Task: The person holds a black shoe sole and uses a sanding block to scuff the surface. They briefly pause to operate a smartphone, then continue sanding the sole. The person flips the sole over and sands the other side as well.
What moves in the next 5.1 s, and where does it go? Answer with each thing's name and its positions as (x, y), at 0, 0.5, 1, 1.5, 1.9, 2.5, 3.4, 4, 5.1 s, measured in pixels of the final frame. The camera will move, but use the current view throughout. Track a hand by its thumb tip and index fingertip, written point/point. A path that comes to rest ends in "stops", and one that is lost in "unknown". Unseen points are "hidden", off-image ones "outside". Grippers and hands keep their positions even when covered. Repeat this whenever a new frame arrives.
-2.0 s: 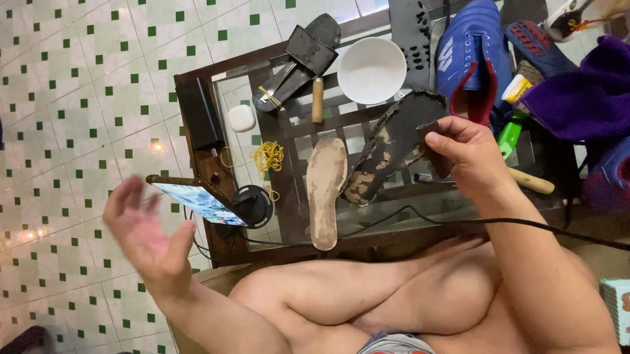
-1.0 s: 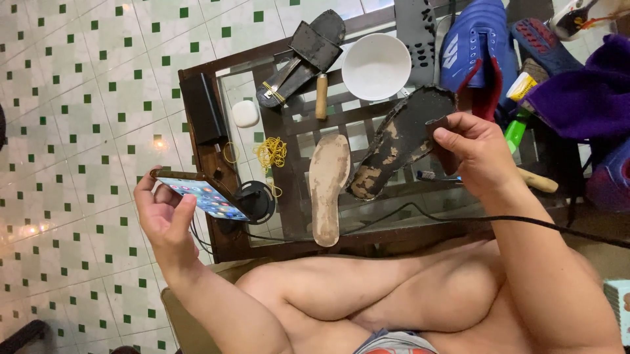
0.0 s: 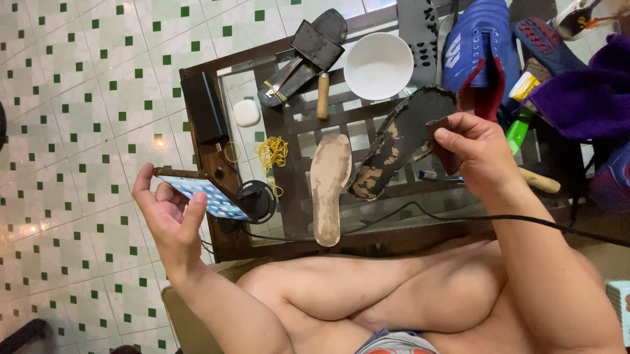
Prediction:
left hand: (204, 194)/(149, 164) (193, 205)/(149, 165) (203, 203)/(157, 165) (193, 208)/(161, 171) (197, 211)/(173, 174) (200, 210)/(176, 173) (176, 199)/(153, 174) (174, 207)/(155, 176) (232, 203)/(170, 168)

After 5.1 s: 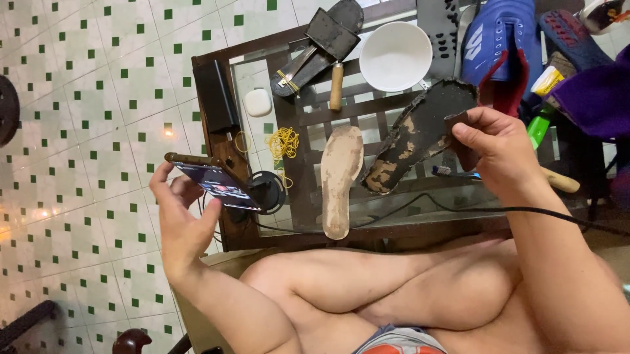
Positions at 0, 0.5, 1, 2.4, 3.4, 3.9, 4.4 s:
left hand: (241, 196)/(180, 159) (242, 196)/(176, 159) (225, 199)/(172, 161) (197, 192)/(171, 167) (202, 196)/(180, 169) (215, 203)/(194, 174) (215, 199)/(196, 173)

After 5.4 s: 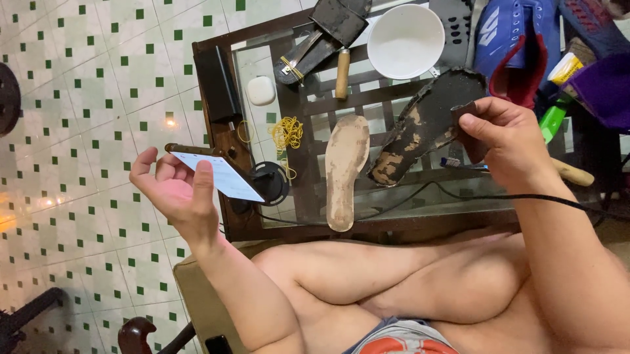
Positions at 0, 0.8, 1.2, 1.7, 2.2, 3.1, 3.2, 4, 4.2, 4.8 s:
black shoe sole with tan patches: (425, 126) (427, 126) (421, 130) (410, 145) (413, 138) (416, 133) (419, 132) (407, 164) (399, 173) (397, 175)
small dark brown sanding piece: (470, 135) (472, 136) (466, 138) (454, 147) (457, 143) (462, 142) (465, 142) (464, 123) (427, 155) (420, 178)
left hand: (203, 167)/(153, 150) (144, 196)/(109, 184) (343, 185)/(336, 167) (381, 171)/(368, 141) (203, 206)/(161, 180) (212, 210)/(167, 182) (176, 231)/(136, 225) (370, 156)/(413, 183) (369, 155)/(419, 187) (371, 160)/(423, 181)
right hand: (468, 121)/(468, 111) (471, 121)/(471, 111) (468, 124)/(467, 114) (454, 135)/(452, 124) (458, 130)/(455, 119) (461, 127)/(462, 120) (466, 127)/(467, 118) (462, 133)/(466, 128) (445, 137)/(426, 153) (425, 178)/(422, 172)

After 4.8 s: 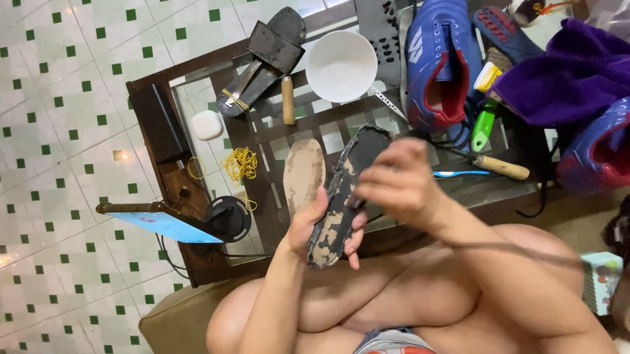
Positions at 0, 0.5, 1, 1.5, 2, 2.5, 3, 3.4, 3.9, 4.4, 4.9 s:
black shoe sole with tan patches: (345, 195) (347, 197) (351, 199) (357, 202) (355, 204) (354, 200) (344, 200) (347, 199) (350, 205) (347, 203) (347, 199)
small dark brown sanding piece: (358, 201) (376, 181) (371, 191) (379, 183) (374, 192) (380, 188) (376, 192) (374, 195) (381, 173) (360, 209) (379, 177)
left hand: (317, 184)/(369, 197) (320, 184)/(370, 200) (320, 184)/(368, 206) (326, 183)/(374, 221) (322, 182)/(369, 224) (322, 182)/(371, 218) (313, 183)/(368, 205) (316, 186)/(363, 213) (317, 182)/(365, 215) (315, 180)/(361, 216) (317, 175)/(358, 219)
right hand: (360, 203)/(361, 193) (377, 179)/(372, 170) (350, 232)/(346, 208) (371, 183)/(370, 170) (350, 232)/(353, 209) (369, 190)/(374, 174) (371, 206)/(364, 201) (355, 221)/(354, 212) (379, 167)/(380, 165) (362, 215)/(360, 208) (389, 169)/(364, 177)

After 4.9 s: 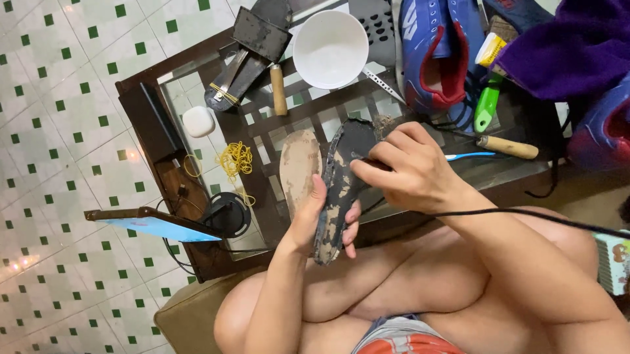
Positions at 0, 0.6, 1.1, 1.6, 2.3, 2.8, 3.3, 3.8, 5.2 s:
black shoe sole with tan patches: (341, 189) (344, 187) (347, 185) (336, 181) (329, 181) (337, 190) (336, 189) (345, 199) (346, 200)
small dark brown sanding piece: (369, 165) hidden hidden (387, 127) (387, 121) (378, 134) (367, 150) (356, 167) (361, 167)
left hand: (307, 166)/(353, 209) (328, 182)/(362, 179) (331, 179)/(362, 190) (305, 160)/(347, 205) (286, 160)/(341, 204) (304, 166)/(358, 205) (303, 171)/(350, 208) (305, 173)/(359, 216) (318, 178)/(360, 210)
right hand: (378, 156)/(354, 165) (346, 175)/(358, 178) (346, 175)/(365, 182) (381, 126)/(396, 129) (387, 132)/(382, 128) (335, 217)/(335, 197) (343, 237)/(336, 202) (350, 166)/(354, 154) (354, 157)/(358, 157)

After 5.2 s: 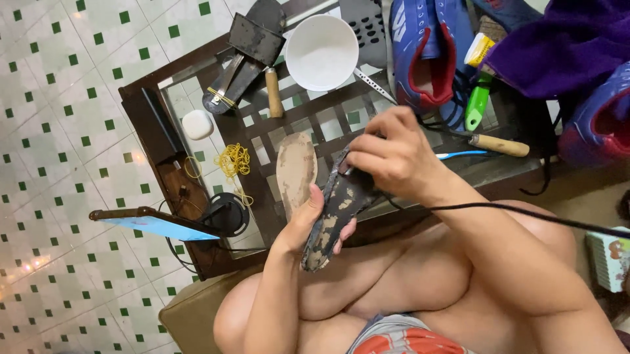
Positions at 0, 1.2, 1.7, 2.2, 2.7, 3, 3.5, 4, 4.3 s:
black shoe sole with tan patches: (341, 201) (334, 203) (338, 200) (345, 197) (340, 196) (334, 192) (328, 185) stops
small dark brown sanding piece: (350, 169) hidden hidden (358, 158) (363, 175) (359, 173) hidden hidden hidden
left hand: (313, 179)/(355, 210) (306, 185)/(355, 201) (308, 187)/(353, 201) (308, 188)/(354, 194) (306, 184)/(354, 200) (298, 178)/(346, 210) (292, 178)/(334, 204) (300, 181)/(338, 207) (299, 182)/(337, 206)
right hand: (343, 159)/(349, 159) (329, 240)/(332, 199) (333, 180)/(345, 169) (355, 138)/(357, 147) (347, 167)/(353, 160) (346, 174)/(354, 165) (327, 210)/(337, 195) (327, 212)/(331, 202) (331, 200)/(334, 196)

